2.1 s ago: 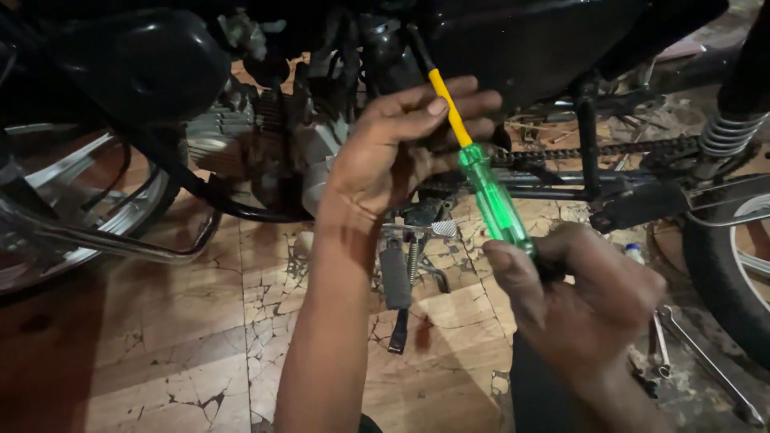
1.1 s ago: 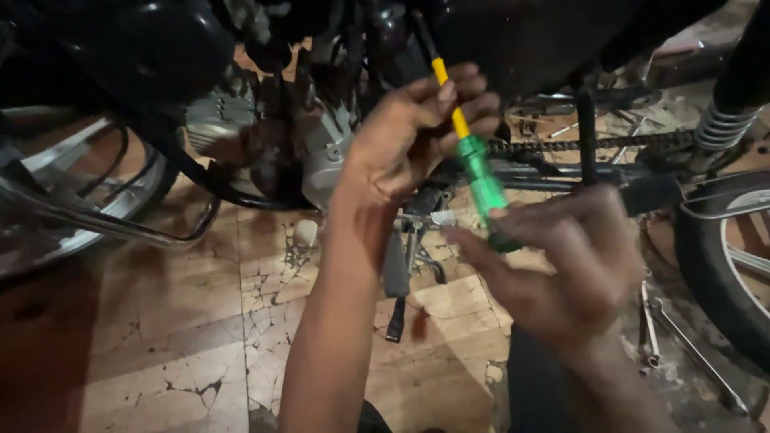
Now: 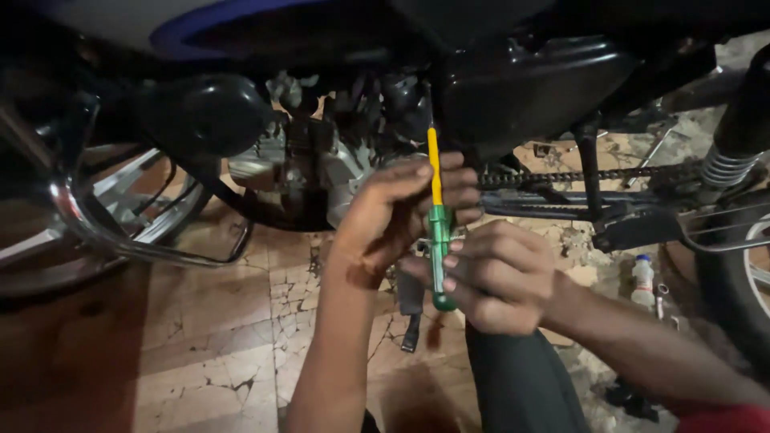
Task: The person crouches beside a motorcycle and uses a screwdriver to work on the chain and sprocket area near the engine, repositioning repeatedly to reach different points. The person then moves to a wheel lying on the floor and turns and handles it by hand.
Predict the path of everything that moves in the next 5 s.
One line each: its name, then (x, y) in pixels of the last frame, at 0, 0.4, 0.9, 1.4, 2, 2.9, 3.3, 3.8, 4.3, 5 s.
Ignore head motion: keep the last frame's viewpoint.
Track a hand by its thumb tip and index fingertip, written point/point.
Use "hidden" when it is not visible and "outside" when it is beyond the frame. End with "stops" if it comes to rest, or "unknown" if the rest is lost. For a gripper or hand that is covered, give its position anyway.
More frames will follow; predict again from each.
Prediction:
green and yellow screwdriver: (438, 210) (434, 199) (436, 206) (434, 200) (429, 195) (433, 191) (437, 180) (445, 185) (433, 187) (449, 189)
left hand: (427, 161)/(454, 152) (429, 164)/(439, 164) (433, 165)/(438, 164) (436, 161)/(450, 157) (426, 160)/(439, 154) (436, 149)/(440, 146) (428, 154)/(437, 150) (445, 146)/(461, 149) (427, 141)/(435, 142) (433, 139)/(449, 151)
right hand: (422, 277)/(441, 275) (452, 292)/(407, 269) (455, 282)/(392, 283) (457, 247)/(433, 233) (443, 244)/(445, 228) (456, 259)/(429, 252) (458, 249)/(438, 241) (430, 239)/(482, 228) (453, 238)/(435, 236) (449, 234)/(475, 231)

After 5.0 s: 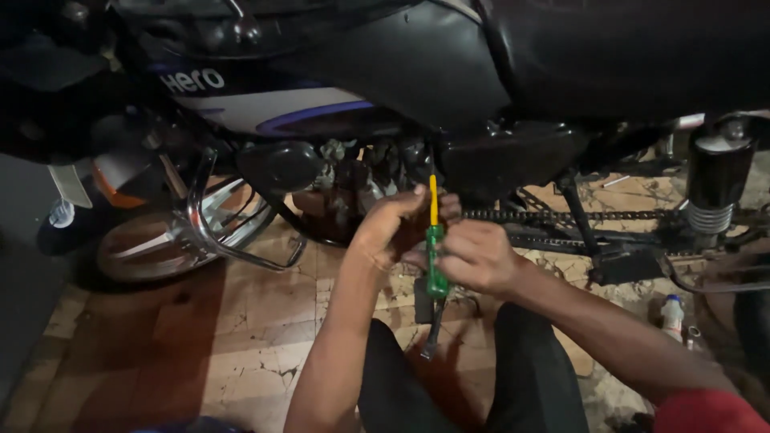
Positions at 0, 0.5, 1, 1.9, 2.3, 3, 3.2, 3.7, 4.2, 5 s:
green and yellow screwdriver: (434, 226) (432, 229) (429, 230) (442, 231) (437, 225) (434, 230) (437, 227) (443, 237) (445, 241) (464, 268)
left hand: (424, 188)/(442, 195) (434, 195)/(435, 189) (435, 185)/(446, 185) (444, 185)/(447, 196) (443, 186)/(442, 198) (437, 191)/(442, 198) (441, 192)/(440, 202) (450, 188)/(446, 195) (454, 193)/(451, 202) (470, 236)/(465, 236)
right hand: (430, 261)/(446, 260) (449, 271)/(419, 265) (458, 301)/(457, 268) (452, 225)/(442, 245) (447, 222)/(441, 245) (440, 231)/(430, 254) (445, 234)/(445, 263) (456, 240)/(433, 250) (453, 243)/(442, 263) (469, 277)/(465, 310)

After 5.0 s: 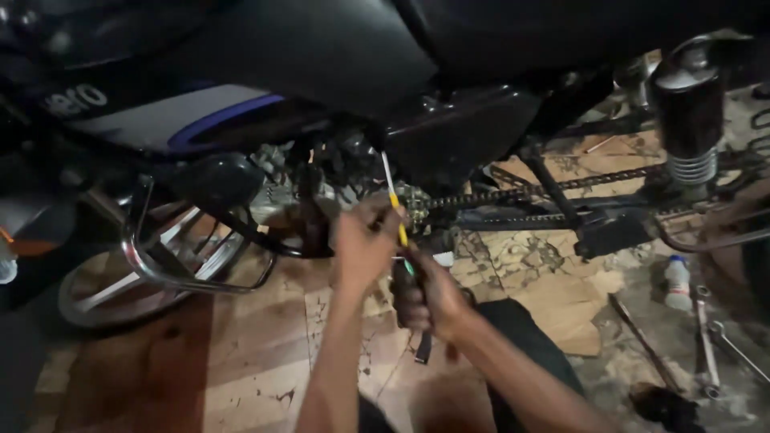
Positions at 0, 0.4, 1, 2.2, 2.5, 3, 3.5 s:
green and yellow screwdriver: (403, 244) (441, 317) (497, 194) hidden hidden (460, 355) (461, 358)
left hand: (400, 210)/(397, 212) (411, 300)/(413, 294) (411, 307)/(414, 299) (379, 322)/(381, 312) (399, 331)/(395, 315) (441, 336)/(435, 317) (451, 351)/(445, 327)
right hand: (412, 253)/(412, 287) (443, 327)/(440, 339) (466, 173)/(467, 191) (411, 355)/(415, 332) (443, 359)/(445, 344) (446, 366)/(447, 362) (447, 371)/(448, 369)

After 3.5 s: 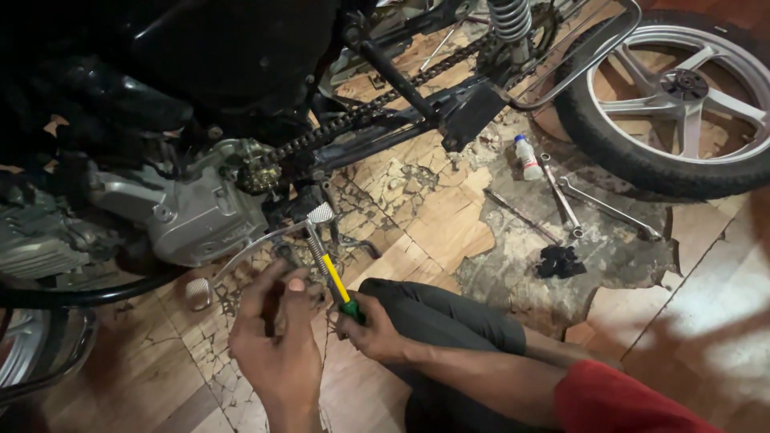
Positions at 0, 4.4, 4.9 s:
green and yellow screwdriver: (344, 298) hidden (425, 65)

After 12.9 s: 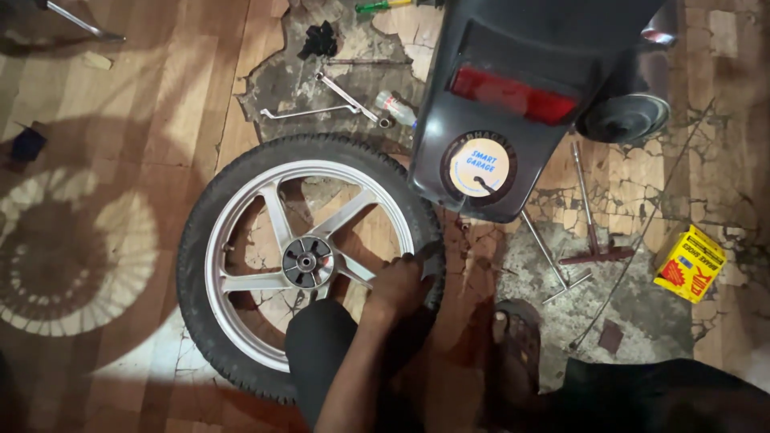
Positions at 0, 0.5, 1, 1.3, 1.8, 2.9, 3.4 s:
loose motorcycle wheel with silver spokes: (308, 261) (308, 261) (308, 261) (308, 261) (308, 261) (301, 200) (282, 189)
small tub of red grease: hidden hidden hidden (412, 351) (488, 283) (484, 225) (484, 225)
left hand: (432, 281)/(423, 258) (413, 273)/(402, 260) (405, 276)/(392, 262) (385, 279)/(375, 265) (286, 284)/(259, 260) (302, 287)/(281, 266) (293, 278)/(280, 263)

